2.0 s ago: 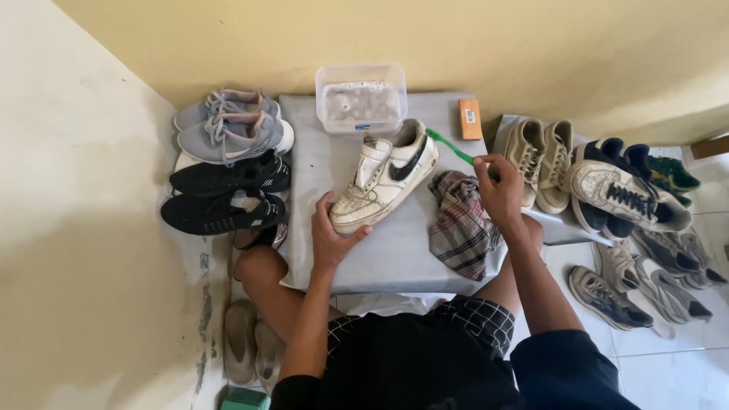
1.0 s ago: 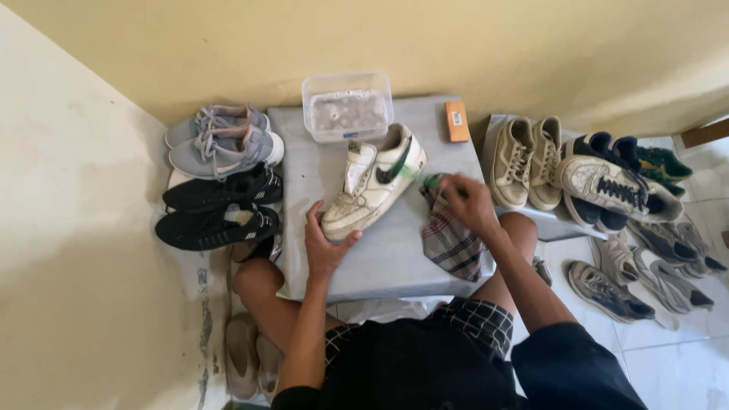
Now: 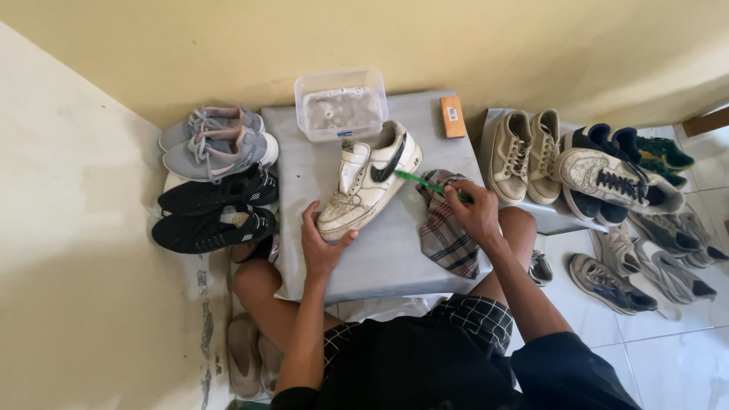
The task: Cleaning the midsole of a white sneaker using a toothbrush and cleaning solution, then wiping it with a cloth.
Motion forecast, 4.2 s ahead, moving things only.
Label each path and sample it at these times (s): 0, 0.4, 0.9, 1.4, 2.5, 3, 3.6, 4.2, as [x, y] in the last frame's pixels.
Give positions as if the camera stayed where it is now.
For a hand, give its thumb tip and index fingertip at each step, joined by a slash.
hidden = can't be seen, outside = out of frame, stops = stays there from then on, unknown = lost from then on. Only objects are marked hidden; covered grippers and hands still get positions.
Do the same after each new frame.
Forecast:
green toothbrush: [429, 186] [447, 157] [428, 179] [443, 159] [425, 198] [409, 211] [386, 214] [392, 197]
right hand: [444, 189]/[445, 190] [464, 167]/[460, 169] [444, 181]/[444, 184] [458, 168]/[455, 174] [441, 200]/[443, 203] [423, 218]/[424, 216] [400, 215]/[400, 210] [405, 202]/[403, 200]

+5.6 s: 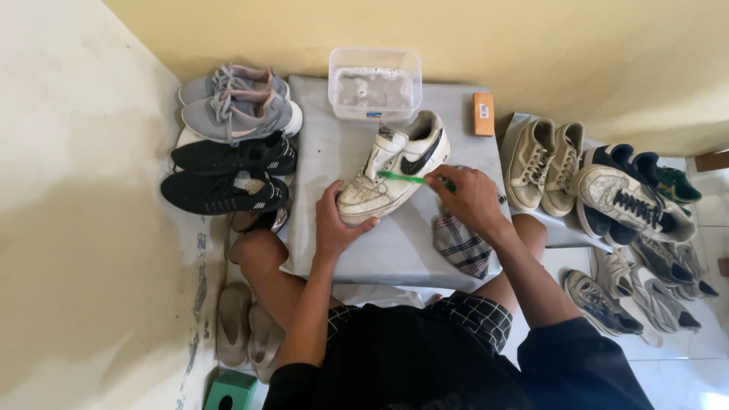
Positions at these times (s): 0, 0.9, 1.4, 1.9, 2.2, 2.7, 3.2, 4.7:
green toothbrush: [413, 180] [418, 179] [427, 180] [454, 185] [426, 188] [456, 183] [420, 183] [426, 199]
right hand: [429, 181]/[431, 178] [432, 186]/[432, 185] [440, 186]/[439, 186] [470, 190]/[473, 187] [442, 195]/[441, 188] [471, 188]/[472, 180] [432, 184]/[436, 180] [438, 206]/[439, 205]

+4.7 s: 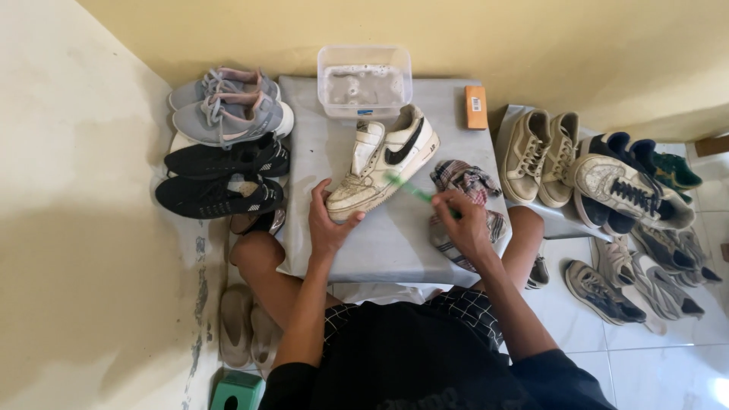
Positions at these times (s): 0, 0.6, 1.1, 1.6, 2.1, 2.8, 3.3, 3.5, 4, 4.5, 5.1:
green toothbrush: [419, 194] [396, 205] [398, 203] [419, 99] [385, 90] [417, 89] [423, 97] [425, 101] [417, 182] [398, 214] [407, 209]
left hand: [369, 214]/[331, 180] [370, 214]/[331, 179] [371, 214]/[333, 180] [369, 208]/[332, 176] [366, 211]/[334, 176] [367, 211]/[342, 184] [360, 212]/[339, 179] [357, 212]/[338, 181] stops
right hand: [431, 200]/[432, 200] [414, 208]/[422, 211] [416, 205]/[424, 206] [432, 106]/[441, 107] [394, 83]/[399, 84] [432, 89]/[437, 88] [437, 100]/[439, 99] [438, 103]/[442, 105] [434, 192]/[433, 192] [411, 226]/[413, 221] [416, 221]/[421, 215]

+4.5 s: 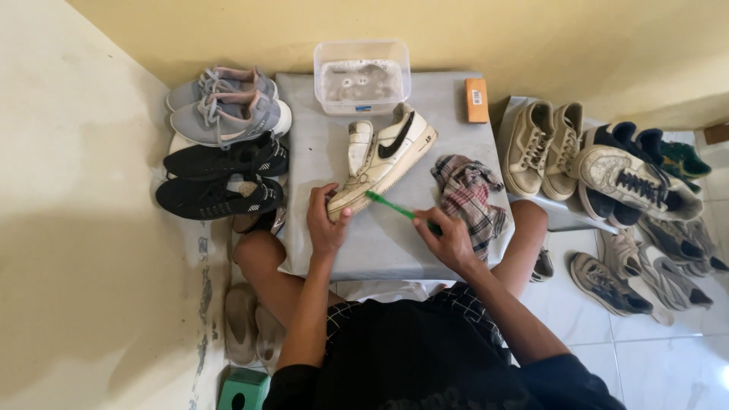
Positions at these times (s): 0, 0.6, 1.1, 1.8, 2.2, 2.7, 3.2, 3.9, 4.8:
green toothbrush: [400, 210] [409, 205] [423, 188] [401, 208] [394, 215] [404, 201] [400, 208] [421, 186] [420, 193]
left hand: [352, 208]/[338, 184] [353, 209]/[338, 185] [353, 209]/[339, 186] [335, 204]/[342, 185] stops
right hand: [413, 221]/[415, 216] [418, 216]/[423, 210] [430, 200]/[433, 196] [408, 222]/[413, 218] [402, 227]/[407, 222] [414, 213]/[418, 209] [410, 220]/[414, 214] [427, 197]/[430, 193] [431, 204]/[436, 204]

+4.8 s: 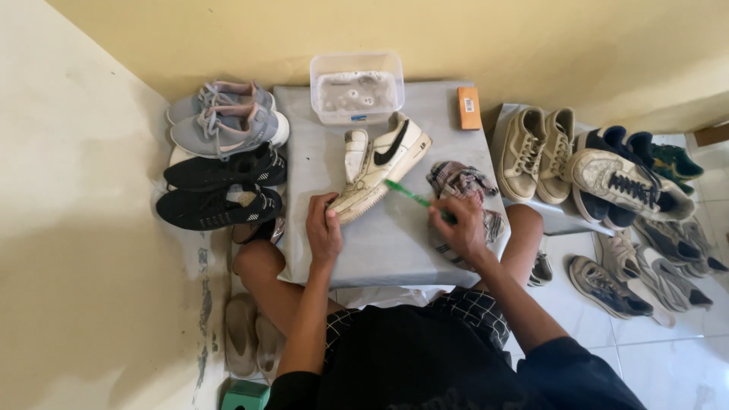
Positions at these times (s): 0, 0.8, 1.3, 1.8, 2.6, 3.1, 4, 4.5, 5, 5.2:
green toothbrush: [417, 198] [425, 188] [445, 164] [455, 155] [411, 208] [379, 225] [382, 222] [390, 218] [372, 225] [376, 220]
right hand: [428, 208]/[434, 208] [433, 198]/[439, 201] [457, 176]/[459, 180] [465, 169]/[465, 172] [421, 218]/[424, 216] [390, 233]/[396, 229] [394, 234]/[396, 229] [400, 230]/[403, 226] [385, 237]/[387, 231] [388, 230]/[390, 225]

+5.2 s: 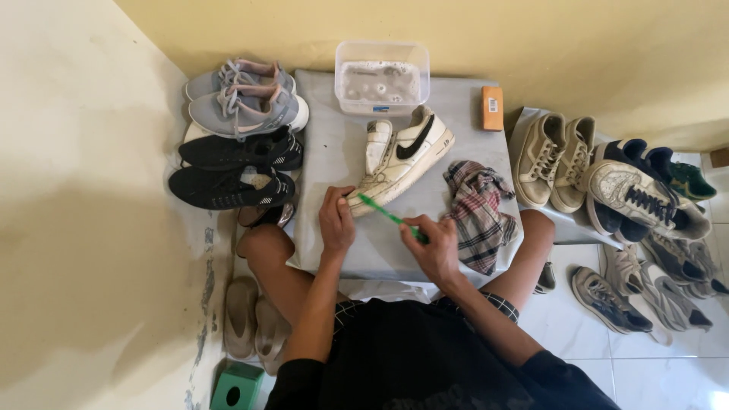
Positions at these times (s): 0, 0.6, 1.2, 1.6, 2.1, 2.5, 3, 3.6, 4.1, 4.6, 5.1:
green toothbrush: [391, 216] [392, 222] [391, 220] [401, 218] [434, 193] [450, 178] [472, 172] [467, 182] [475, 175] [464, 174] [463, 172]
left hand: [340, 198]/[357, 191] [340, 197]/[359, 190] [337, 196]/[355, 190] [339, 197]/[358, 190] [338, 201]/[351, 189] [410, 196]/[392, 169] [397, 192]/[388, 176] [343, 202]/[339, 178] [342, 203]/[333, 184] stops
right hand: [402, 228]/[404, 223] [403, 236]/[405, 232] [401, 234]/[404, 229] [409, 231]/[414, 227] [439, 206]/[442, 206] [458, 194]/[459, 194] [488, 188]/[485, 189] [476, 195]/[476, 196] [483, 188]/[482, 190] [471, 189]/[474, 188] [470, 187]/[471, 189]

